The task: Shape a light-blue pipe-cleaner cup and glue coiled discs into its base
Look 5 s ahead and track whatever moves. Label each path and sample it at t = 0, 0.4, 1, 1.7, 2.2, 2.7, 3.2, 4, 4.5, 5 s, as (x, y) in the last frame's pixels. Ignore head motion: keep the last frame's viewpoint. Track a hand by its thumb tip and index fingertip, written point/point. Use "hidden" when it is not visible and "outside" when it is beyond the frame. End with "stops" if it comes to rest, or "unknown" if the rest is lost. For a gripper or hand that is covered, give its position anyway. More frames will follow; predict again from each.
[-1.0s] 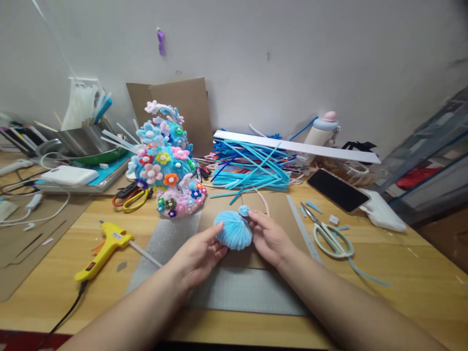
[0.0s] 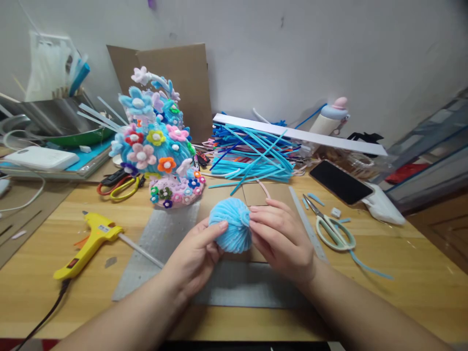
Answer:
left hand: (231, 221)/(239, 210) (232, 221)/(237, 206) (226, 218)/(233, 207) (229, 222)/(239, 208) (229, 221)/(237, 207) (235, 228)/(237, 214) (234, 231)/(234, 216) (225, 214)/(235, 207) (231, 219)/(236, 211) (231, 222)/(231, 210)
right hand: (255, 232)/(245, 229) (254, 233)/(243, 231) (265, 227)/(261, 212) (248, 227)/(246, 216) (251, 216)/(243, 198) (247, 224)/(236, 203) (245, 231)/(236, 206) (249, 213)/(248, 203) (246, 222)/(245, 216) (244, 226)/(242, 217)

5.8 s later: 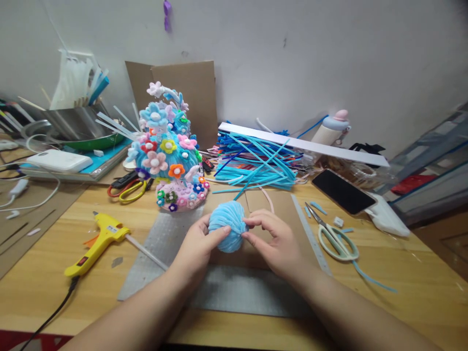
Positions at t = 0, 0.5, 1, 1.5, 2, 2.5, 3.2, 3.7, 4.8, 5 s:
light-blue pipe-cleaner cup: (227, 226) (231, 227) (240, 226) (238, 227) (240, 225) (241, 225) (238, 226) (240, 226) (237, 232) (238, 233)
left hand: (233, 226)/(234, 216) (231, 222)/(239, 214) (228, 216)/(237, 212) (228, 217)/(231, 206) (236, 230)/(233, 216) (235, 231)/(229, 212) (228, 217)/(229, 203) (230, 223)/(228, 201) (240, 249)/(234, 213) (241, 251)/(234, 213)
right hand: (245, 232)/(242, 225) (246, 233)/(245, 222) (251, 222)/(244, 212) (251, 226)/(237, 216) (247, 228)/(239, 212) (249, 230)/(240, 211) (249, 228)/(238, 212) (251, 233)/(243, 213) (250, 246)/(241, 247) (250, 244)/(245, 245)

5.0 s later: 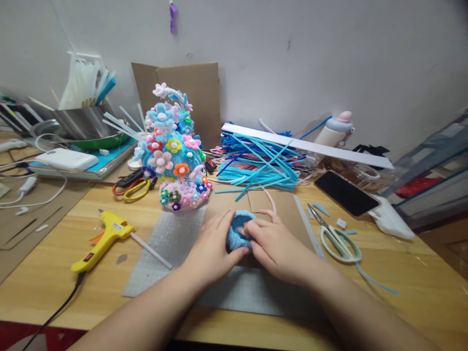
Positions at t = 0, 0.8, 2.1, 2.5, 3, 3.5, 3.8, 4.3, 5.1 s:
light-blue pipe-cleaner cup: (241, 232) (245, 227) (250, 218) (258, 221) (248, 218) (249, 222) (241, 237) (241, 250) (247, 228)
left hand: (244, 250)/(237, 212) (256, 245)/(252, 211) (250, 246)/(241, 195) (260, 251)/(247, 201) (237, 207)/(251, 212) (242, 218)/(252, 213) (231, 201)/(238, 220) (227, 208)/(228, 233) (234, 211)/(244, 211)
right hand: (253, 243)/(248, 245) (254, 233)/(252, 239) (273, 221)/(258, 188) (278, 203)/(244, 205) (261, 207)/(245, 205) (265, 206)/(251, 204) (251, 233)/(249, 215) (247, 259)/(244, 230) (259, 207)/(241, 209)

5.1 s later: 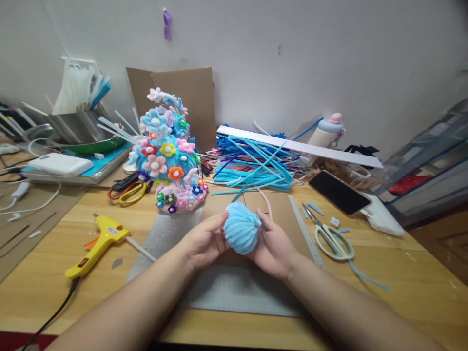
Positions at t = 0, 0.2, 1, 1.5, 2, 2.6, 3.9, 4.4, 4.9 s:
light-blue pipe-cleaner cup: (241, 229) (237, 227) (237, 221) (236, 217) (239, 223) (241, 225) (246, 236) (235, 214) (241, 228)
left hand: (229, 212)/(238, 212) (227, 209)/(239, 211) (238, 219)/(246, 217) (242, 225)/(245, 220) (237, 219)/(245, 219) (238, 221)/(246, 218) (232, 213)/(247, 225) (242, 226)/(240, 221) (231, 218)/(232, 206)
right hand: (254, 208)/(235, 211) (247, 218)/(241, 205) (251, 212)/(241, 209) (252, 210)/(238, 208) (249, 211)/(234, 215) (254, 209)/(242, 205) (254, 211)/(247, 221) (255, 209)/(240, 205) (252, 215)/(241, 213)

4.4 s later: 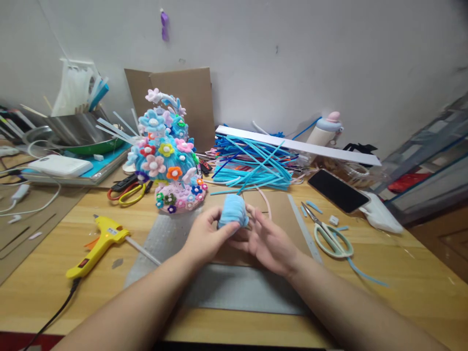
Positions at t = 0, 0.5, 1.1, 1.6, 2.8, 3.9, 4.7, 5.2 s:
light-blue pipe-cleaner cup: (233, 214) (240, 227) (236, 239) (258, 233) (234, 223) (232, 220) (233, 221) (235, 223)
left hand: (241, 225)/(238, 220) (230, 217)/(230, 206) (230, 219)/(230, 221) (245, 247)/(243, 240) (230, 211)/(240, 211) (235, 215)/(229, 205) (232, 217)/(229, 211) unknown
right hand: (253, 208)/(239, 205) (250, 214)/(239, 212) (248, 224)/(235, 210) (257, 202)/(232, 227) (232, 241)/(234, 242) (237, 230)/(237, 233) (231, 237)/(230, 241) (227, 238)/(228, 243)

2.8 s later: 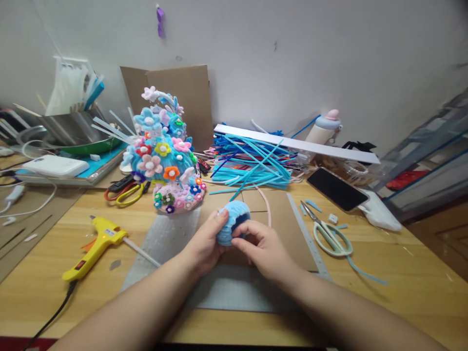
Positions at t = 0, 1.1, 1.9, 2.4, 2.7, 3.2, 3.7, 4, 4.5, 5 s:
left hand: (229, 211)/(239, 211) (234, 215)/(228, 204) (231, 217)/(228, 210) unknown
right hand: (232, 241)/(234, 241) (236, 230)/(236, 233) (230, 237)/(229, 241) (227, 239)/(228, 243) (232, 235)/(229, 235) (228, 240)/(227, 245) (232, 235)/(229, 237) (230, 238)/(229, 242) (233, 236)/(232, 238) (228, 241)/(229, 246)

